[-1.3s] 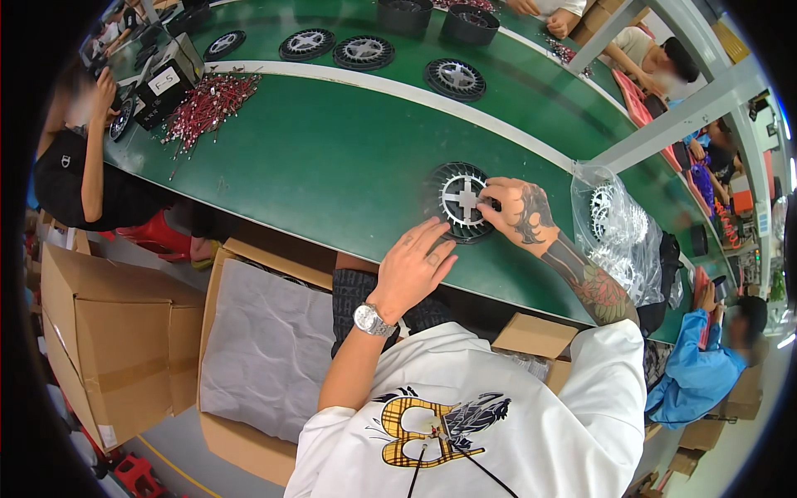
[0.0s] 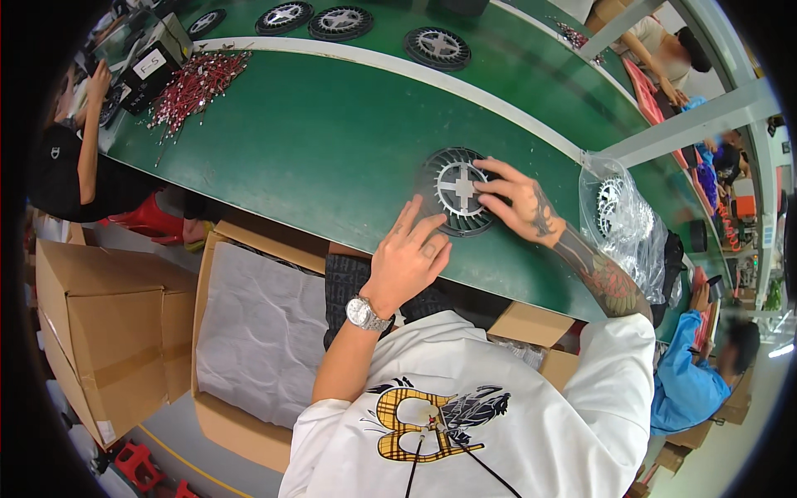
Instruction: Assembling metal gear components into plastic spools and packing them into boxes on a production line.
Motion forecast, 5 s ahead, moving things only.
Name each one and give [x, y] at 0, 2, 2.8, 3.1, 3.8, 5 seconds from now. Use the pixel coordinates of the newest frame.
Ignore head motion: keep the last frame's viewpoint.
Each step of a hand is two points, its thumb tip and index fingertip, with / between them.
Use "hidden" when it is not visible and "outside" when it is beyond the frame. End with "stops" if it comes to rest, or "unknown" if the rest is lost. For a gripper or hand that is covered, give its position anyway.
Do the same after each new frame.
black spool disc with silver gear: [460, 190] [347, 42] stops
white foam packing sheet: [260, 334] [490, 19] [404, 34] stops
stack of black plastic spool discs: hidden [318, 296] [325, 290] [321, 294] [284, 208] [318, 110]
stack of black plastic spool discs: hidden [311, 344] [311, 344] [311, 344] hidden [323, 329]
left hand: [443, 243]/[439, 243] [300, 312]/[293, 311] [322, 287]/[310, 293] [316, 299]/[303, 296] [282, 272]/[275, 270] [321, 342]/[325, 308]
right hand: [484, 205]/[478, 185] [520, 46]/[523, 41] [587, 143]/[577, 117] [526, 143]/[511, 113] [303, 196]/[287, 196] [463, 40]/[438, 35]

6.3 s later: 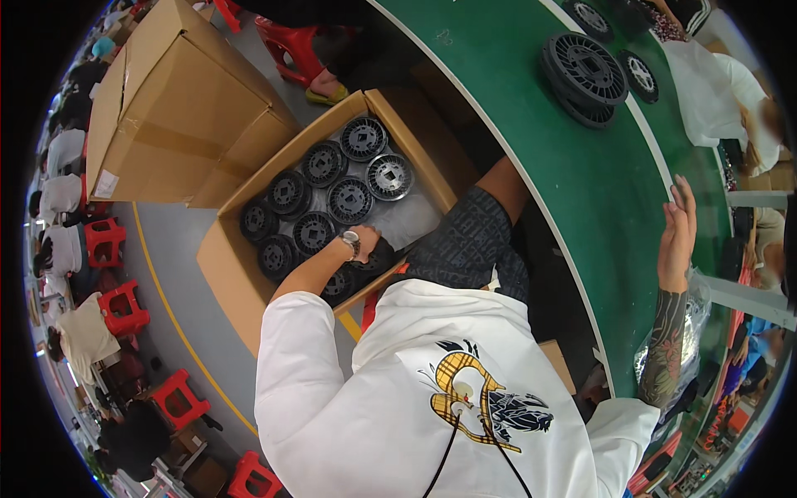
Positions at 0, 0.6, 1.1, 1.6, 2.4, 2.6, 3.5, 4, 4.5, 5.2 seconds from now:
stack of black plastic spool discs: [372, 256] [381, 254] [376, 245] [380, 248] [349, 211] [393, 141] [658, 196] [655, 206] [655, 221] [661, 229]
left hand: [363, 260]/[373, 238] [373, 260]/[393, 229] [387, 248]/[389, 236] [383, 256]/[385, 246] [341, 218]/[329, 177] [372, 177]/[359, 111] [616, 203]/[641, 155] [607, 197]/[643, 121] [616, 214]/[650, 144] [622, 236]/[664, 161]
right hand: [680, 205]/[679, 176] [675, 209]/[676, 181] [665, 214]/[675, 183] [676, 237]/[687, 207] [674, 237]/[675, 212] [667, 222]/[656, 187] [662, 212]/[665, 188] [650, 243]/[682, 208] [638, 260]/[676, 221] [671, 277]/[682, 224]

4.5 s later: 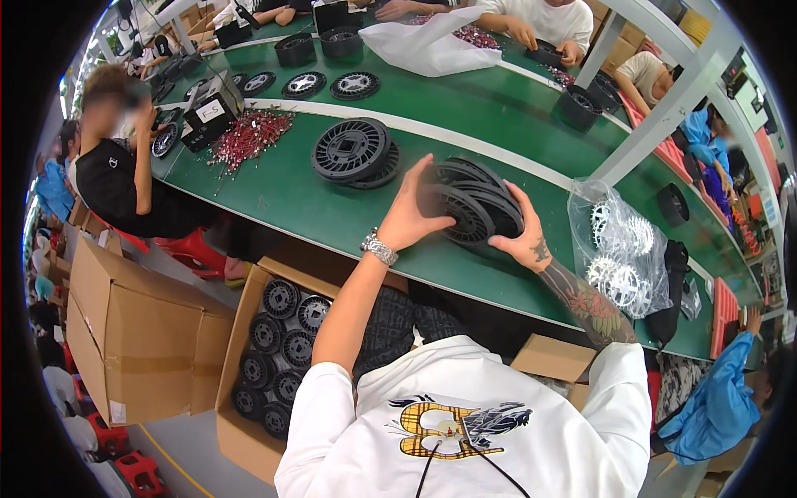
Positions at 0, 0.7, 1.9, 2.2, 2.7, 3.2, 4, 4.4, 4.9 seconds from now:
stack of black plastic spool discs: [473, 203] [478, 204] [449, 164] [441, 164] [432, 162] stops
stack of black plastic spool discs: hidden hidden [317, 411] [317, 411] [336, 411] [340, 415] [316, 412] [246, 346] [486, 249]
left hand: [451, 224]/[430, 155] [467, 234]/[445, 156] [442, 169]/[413, 161] [408, 286]/[394, 259] [333, 411]/[338, 387] [334, 422]/[341, 393] [321, 422]/[318, 391] [242, 359]/[205, 327] [470, 294]/[494, 299]
right hand: [490, 239]/[507, 178] [516, 227]/[509, 175] [470, 148]/[474, 140] [468, 147]/[472, 139] [544, 133]/[522, 124] [571, 160]/[559, 150] [573, 171]/[559, 161] [540, 193]/[520, 177] [538, 205]/[490, 216]

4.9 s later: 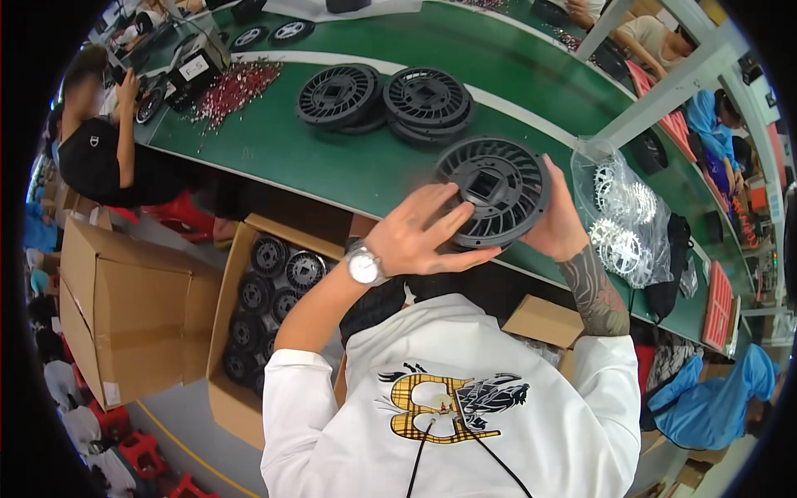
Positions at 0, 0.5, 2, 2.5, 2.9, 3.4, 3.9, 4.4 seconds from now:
stack of black plastic spool discs: [492, 190] [491, 178] [517, 132] stops
stack of black plastic spool discs: hidden hidden hidden [306, 400] [303, 401] [306, 404] [298, 408] [222, 342]
left hand: [468, 246]/[496, 252] [464, 238]/[492, 215] [457, 232]/[443, 184] [315, 387]/[318, 373] [311, 391]/[311, 382] [322, 397]/[323, 393] [307, 408]/[315, 396] [239, 371]/[245, 350]
right hand: [545, 154]/[491, 163] [513, 190]/[519, 152] [533, 127]/[530, 125] [613, 129]/[599, 118] [641, 133]/[623, 117] [613, 133]/[609, 117] [611, 134]/[605, 119] [601, 155]/[591, 128]

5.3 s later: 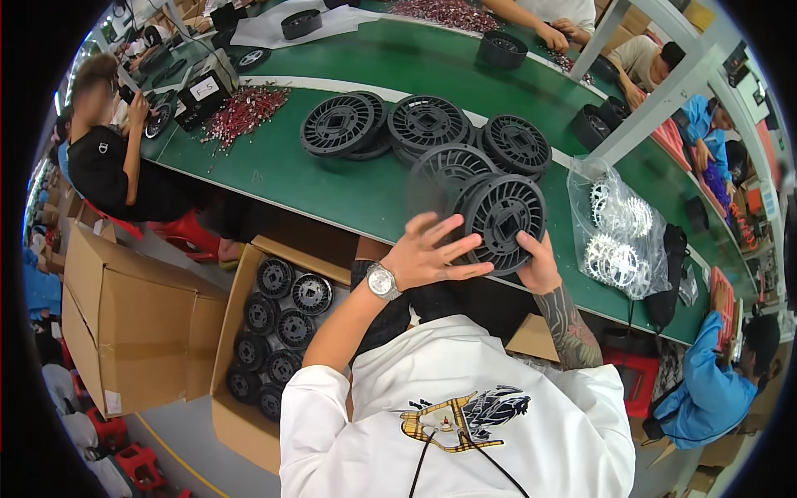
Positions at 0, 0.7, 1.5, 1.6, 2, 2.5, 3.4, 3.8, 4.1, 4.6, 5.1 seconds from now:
stack of black plastic spool discs: [346, 126] [346, 126] [346, 126] [346, 126] [346, 126] [346, 126] [349, 131] [350, 112] [301, 115] [310, 113] [311, 126]
stack of black plastic spool discs: [479, 209] [486, 218] [488, 238] [490, 241] [469, 236] [448, 215] [440, 205] stops
left hand: [468, 270]/[485, 263] [461, 259]/[430, 174] [465, 269]/[467, 200] [470, 274]/[473, 201] [439, 246]/[446, 201] [440, 269]/[430, 210] [328, 140]/[319, 139] [344, 125]/[324, 124] [308, 132]/[277, 118] [305, 156]/[310, 120] [337, 175]/[299, 122]
right hand: [518, 232]/[514, 207] [504, 253]/[527, 199] [509, 271]/[538, 197] [506, 273]/[538, 202] [486, 257]/[500, 215] [467, 256]/[452, 240] [338, 115]/[357, 99] [347, 106]/[349, 96] [316, 124]/[306, 76] [319, 91]/[328, 97] [321, 115]/[332, 113]

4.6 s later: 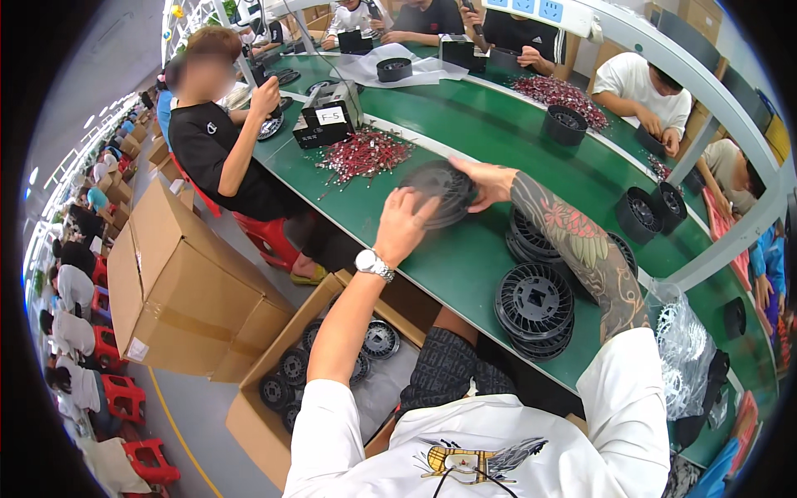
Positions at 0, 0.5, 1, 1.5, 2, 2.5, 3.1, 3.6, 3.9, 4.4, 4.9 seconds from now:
stack of black plastic spool discs: [436, 194] [435, 207] [446, 225] stops
stack of black plastic spool discs: [532, 235] [532, 235] [532, 235] [531, 227] [537, 221] [534, 214] [518, 196] [516, 210] stops
stack of black plastic spool discs: [619, 256] [619, 256] [619, 256] [619, 256] [619, 256] [619, 256] [619, 256] [619, 256] [619, 256] [601, 265] [586, 265]
stack of black plastic spool discs: [534, 309] [534, 309] [534, 309] [524, 300] [520, 291] stops
left hand: [414, 225]/[429, 195] [440, 251]/[416, 192] [451, 257]/[420, 207] [522, 345]/[519, 294] [500, 322]/[495, 267] [503, 322]/[501, 266] [498, 319]/[496, 270] [498, 319]/[495, 268] [497, 318]/[493, 270] [499, 326]/[492, 274] [502, 329]/[503, 272]
right hand: [442, 167]/[444, 171] [436, 188]/[444, 186] [510, 209]/[500, 184] [525, 221]/[518, 209] [533, 209]/[524, 205] [538, 200]/[528, 195] [527, 215]/[501, 202] [541, 247]/[514, 215] [531, 188]/[531, 170] [607, 245]/[612, 247] [595, 254]/[597, 263]

